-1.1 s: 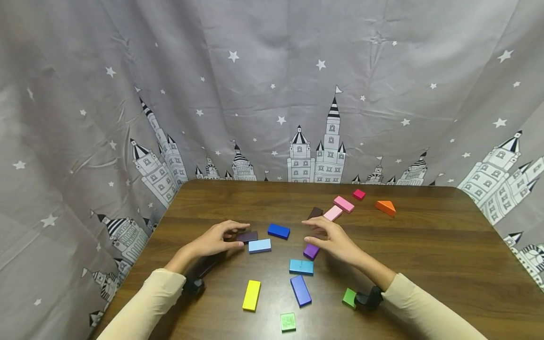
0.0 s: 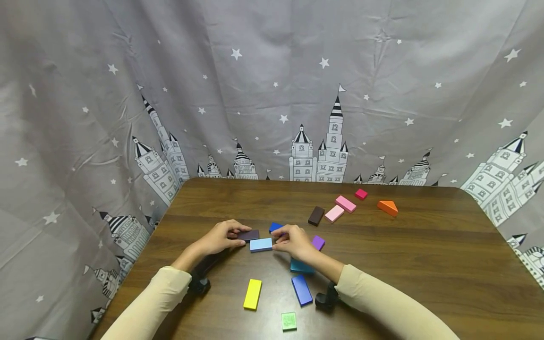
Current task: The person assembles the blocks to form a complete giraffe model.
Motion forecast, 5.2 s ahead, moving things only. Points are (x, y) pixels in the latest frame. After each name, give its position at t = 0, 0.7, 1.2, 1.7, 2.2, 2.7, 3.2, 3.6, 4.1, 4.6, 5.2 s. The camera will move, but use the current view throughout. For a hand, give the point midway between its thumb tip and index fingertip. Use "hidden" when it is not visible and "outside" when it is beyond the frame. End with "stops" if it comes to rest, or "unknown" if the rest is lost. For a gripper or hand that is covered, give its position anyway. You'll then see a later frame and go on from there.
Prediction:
dark brown rectangular block: (249, 235) (252, 235) (256, 239) (264, 243) (265, 245) stops
light blue rectangular block: (261, 245) (261, 246) (262, 254) (264, 258) stops
left hand: (238, 235) (242, 235) (246, 238) (253, 242) (254, 242) (254, 242) (255, 247) stops
right hand: (262, 241) (259, 245) (261, 254) (262, 259) (263, 261) (263, 260) (263, 261) (270, 253) (294, 252) (302, 266) (302, 267)

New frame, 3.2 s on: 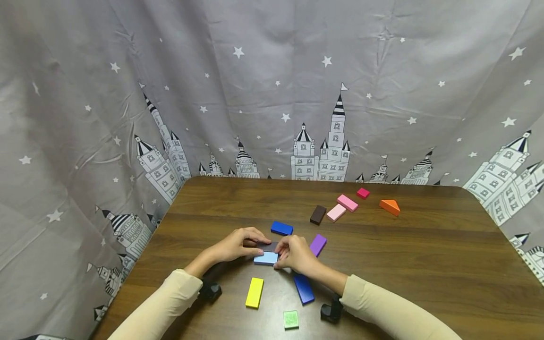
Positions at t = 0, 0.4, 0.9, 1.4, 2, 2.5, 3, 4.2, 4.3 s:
teal rectangular block: (303, 266) (303, 266) (303, 266) (303, 266) (305, 265) (306, 264) (303, 260) (289, 260) (289, 259)
right hand: (265, 260) (272, 251) (296, 251) (304, 265) (304, 266) (305, 265) (302, 262) (289, 261) (289, 261)

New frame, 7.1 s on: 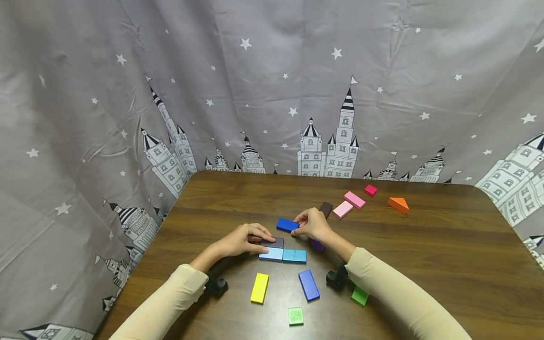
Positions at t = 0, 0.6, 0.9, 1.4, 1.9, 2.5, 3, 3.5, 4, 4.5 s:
dark blue rectangular block: (287, 225) (295, 228) (297, 234) (297, 240) (297, 242) stops
right hand: (283, 228) (291, 229) (295, 236) (294, 240) (294, 241) (292, 242) stops

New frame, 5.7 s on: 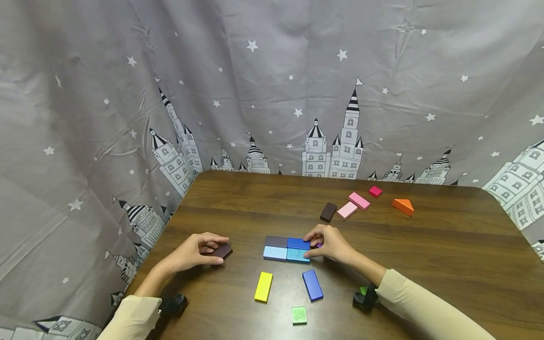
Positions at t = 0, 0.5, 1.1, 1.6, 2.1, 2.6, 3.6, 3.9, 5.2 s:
dark brown rectangular block: (221, 252) (221, 253) (221, 253) (230, 257) (246, 266) (251, 269) (254, 273) (256, 272) (266, 270)
left hand: (216, 249) (214, 252) (214, 252) (223, 254) (241, 264) (248, 266) (245, 274) (245, 273) (253, 272)

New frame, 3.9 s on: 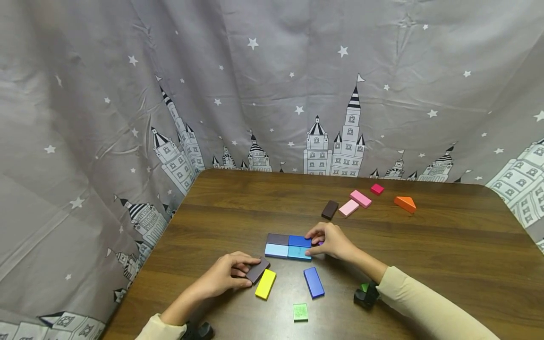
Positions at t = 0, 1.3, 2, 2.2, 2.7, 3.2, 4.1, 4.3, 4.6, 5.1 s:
left hand: (246, 271) (254, 269) (254, 270) (254, 270) (252, 272) (254, 263) (262, 246) stops

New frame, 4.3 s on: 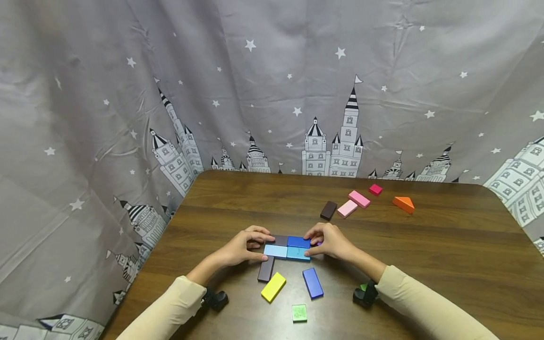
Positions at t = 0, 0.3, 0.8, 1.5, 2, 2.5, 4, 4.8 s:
periwinkle blue rectangular block: (313, 283) (313, 283) (313, 283) (313, 283) (313, 284) (313, 285) (304, 275) (304, 274)
right hand: (295, 245) (295, 245) (299, 241) (307, 272) (305, 282) (304, 283) (297, 277) (297, 274)

